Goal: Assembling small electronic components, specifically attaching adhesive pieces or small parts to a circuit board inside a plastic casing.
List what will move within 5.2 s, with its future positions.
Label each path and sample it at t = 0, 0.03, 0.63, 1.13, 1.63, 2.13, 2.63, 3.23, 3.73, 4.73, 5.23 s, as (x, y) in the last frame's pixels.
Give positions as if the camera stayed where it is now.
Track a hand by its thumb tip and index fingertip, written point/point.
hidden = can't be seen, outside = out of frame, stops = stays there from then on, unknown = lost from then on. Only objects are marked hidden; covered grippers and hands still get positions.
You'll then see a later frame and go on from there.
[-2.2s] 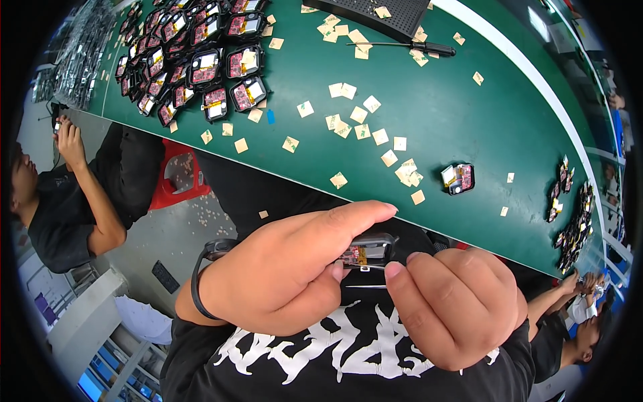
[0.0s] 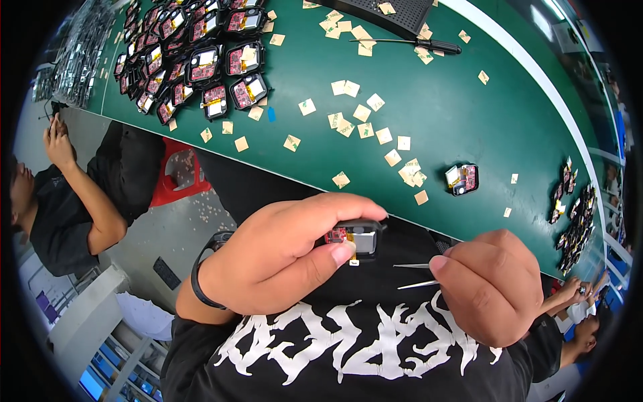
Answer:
black casing with red circuit board: (354, 241) (354, 239) (346, 222) (123, 62) (120, 64) stops
black casing with red circuit board: (462, 179) (462, 179) (462, 179) (466, 180) (468, 182) (411, 199) (397, 156) (399, 158) (393, 156) (388, 145) (389, 148)
metal tweezers: (430, 274) (430, 275) (500, 215) (482, 216) (460, 218) (435, 219) (444, 203) (435, 212) (436, 189) (412, 163) (418, 172)
square adhesive backing paper: hidden hidden hidden hidden hidden hidden (409, 176) (406, 177) (403, 179) (415, 133) (435, 144)
left hand: (346, 258)/(368, 213) (346, 259)/(369, 213) (325, 242)/(357, 192) (127, 62)/(126, 61) (124, 39)/(116, 46) (396, 171)/(418, 152) (391, 166)/(402, 142) (386, 167)/(399, 148) (385, 160)/(394, 143) (385, 158)/(389, 144) (385, 153)/(389, 139)
right hand: (438, 283)/(445, 256) (439, 282)/(445, 255) (469, 219)/(491, 184) (453, 200)/(482, 169) (449, 194)/(479, 165) (421, 221)/(422, 165) (442, 195)/(436, 182) (418, 183)/(431, 183) (424, 188)/(440, 175) (406, 160)/(401, 155) (413, 166)/(410, 166)

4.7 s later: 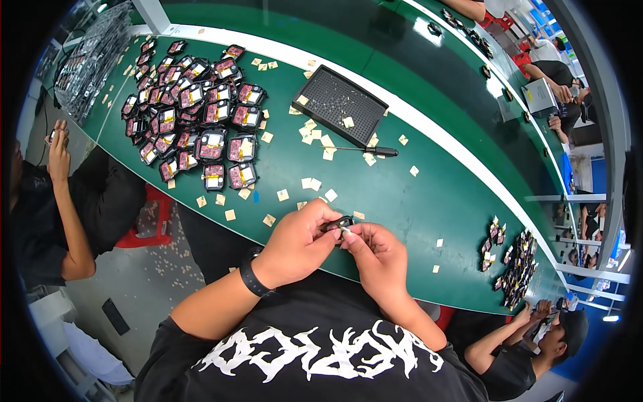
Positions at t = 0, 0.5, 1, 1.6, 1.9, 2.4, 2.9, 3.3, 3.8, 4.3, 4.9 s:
black casing with red circuit board: (339, 224) (339, 226) (337, 224) (336, 227) (340, 233) (346, 261) (341, 271) (339, 276) stops
metal tweezers: (356, 237) (360, 243) (365, 236) (375, 227) (374, 237) (385, 261) (387, 263) (395, 311) (369, 297) (355, 298) (354, 298)
square adhesive backing paper: (359, 215) (373, 222) (365, 218) (375, 202) (370, 215) (387, 245) (387, 240) (379, 304) hidden hidden hidden
left hand: (336, 233)/(339, 223) (336, 229)/(339, 220) (334, 230)/(338, 220) (330, 238)/(340, 220) (337, 241)/(351, 225) (323, 274)/(354, 237) (325, 285)/(354, 247) (327, 289)/(350, 251) (322, 282)/(347, 254) (325, 277)/(347, 260) (324, 275)/(346, 260)
right hand: (351, 235)/(348, 231) (356, 239)/(354, 239) (350, 233)/(350, 230) (344, 230)/(348, 220) (349, 234)/(345, 232) (358, 262)/(352, 251) (356, 271)/(355, 257) (368, 317)/(394, 302) (386, 301)/(379, 288) (374, 298)/(370, 287) (371, 298)/(370, 287)

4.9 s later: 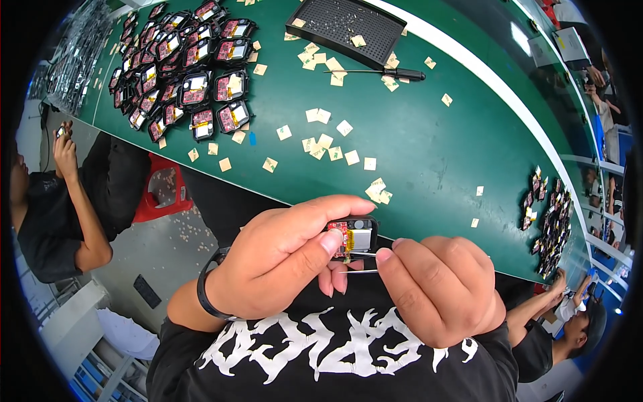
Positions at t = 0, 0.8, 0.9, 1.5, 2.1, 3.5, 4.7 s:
metal tweezers: (374, 263) (365, 262) (365, 262) (362, 258) (363, 255) (359, 252) (358, 251)
left hand: (333, 232)/(365, 211) (328, 231)/(360, 210) (328, 232)/(359, 211) (329, 229)/(360, 209) (330, 226)/(360, 207) (324, 222)/(352, 206) (328, 223)/(354, 210)
right hand: (397, 263)/(396, 249) (390, 268)/(387, 251) (390, 269)/(387, 252) (388, 268)/(387, 253) (385, 268)/(384, 249) (382, 268)/(380, 247) (382, 269)/(377, 247)

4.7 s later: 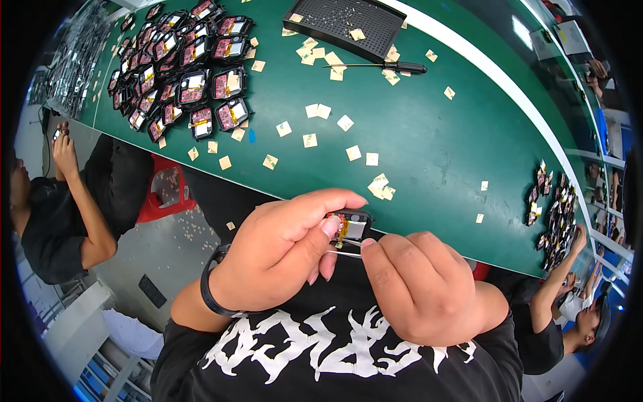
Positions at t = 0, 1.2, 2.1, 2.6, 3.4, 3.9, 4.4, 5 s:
black casing with red circuit board: (348, 227) (327, 191) (349, 215) (350, 200) (354, 201) (350, 207) (355, 217) (367, 229)
metal tweezers: (360, 249) (443, 181) (446, 172) (461, 173) (451, 163) (452, 215) (417, 248) (395, 250)
left hand: (329, 221)/(356, 206) (326, 196)/(338, 177) (325, 229)/(356, 197) (337, 211)/(358, 182) (339, 195)/(362, 181) (332, 198)/(360, 183) (338, 209)/(364, 194) (346, 226)/(375, 210)
right hand: (385, 267)/(380, 244) (443, 195)/(446, 171) (446, 186)/(454, 169) (556, 313)/(579, 233) (457, 182)/(469, 161) (448, 227)/(453, 194) (417, 248)/(419, 232) (421, 237)/(419, 233)

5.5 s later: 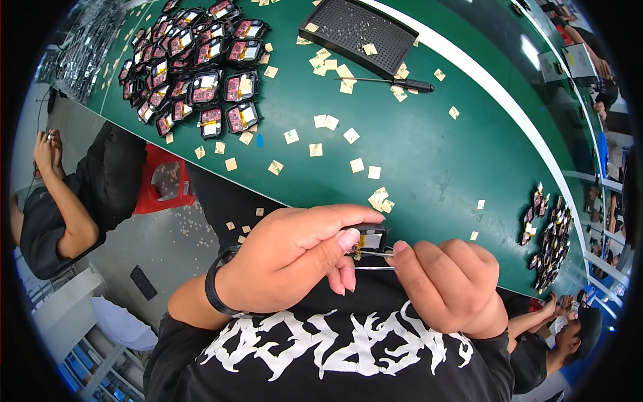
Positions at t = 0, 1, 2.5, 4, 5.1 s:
black casing with red circuit board: (365, 239) (362, 244) (273, 194) hidden hidden
metal tweezers: (389, 261) (382, 267) (481, 210) (405, 186) (405, 186)
bunch of black casings with batteries: (533, 212) (533, 212) (533, 212) (544, 213) (456, 170)
left hand: (346, 232)/(374, 222) (346, 236)/(371, 226) (250, 211)/(286, 170) (151, 38)/(145, 37) (394, 216)/(401, 206)
right hand: (413, 254)/(411, 246) (407, 265)/(405, 253) (477, 213)/(477, 212) (507, 209)/(541, 198) (433, 195)/(446, 166)

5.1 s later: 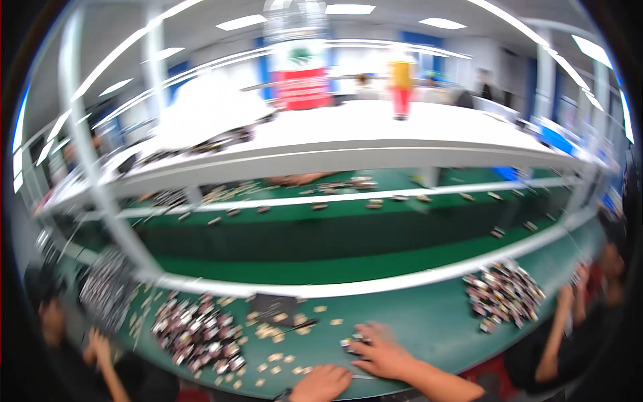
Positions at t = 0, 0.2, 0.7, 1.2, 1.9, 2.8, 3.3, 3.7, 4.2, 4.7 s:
metal tweezers: (364, 378) hidden hidden hidden (352, 360) (323, 374) (325, 380) (325, 379) (330, 374) (333, 371)
black casing with red circuit board: hidden hidden hidden hidden (276, 364) (264, 367) (268, 371) (270, 372) (275, 377) (279, 381)
left hand: (342, 385)/(344, 379) (355, 387)/(354, 383) (357, 378)/(357, 364) (355, 375)/(354, 361) (279, 367)/(280, 348) (262, 373)/(266, 353) (265, 375)/(271, 356) (268, 377)/(273, 358) (273, 381)/(278, 363) (278, 384)/(279, 369)
right hand: (357, 363)/(352, 345) (369, 371)/(366, 355) (400, 355)/(405, 341) (393, 359)/(398, 340) (327, 366)/(321, 361) (283, 377)/(290, 375) (289, 384)/(295, 380) (290, 386)/(298, 383) (285, 383)/(279, 366) (289, 383)/(288, 377)

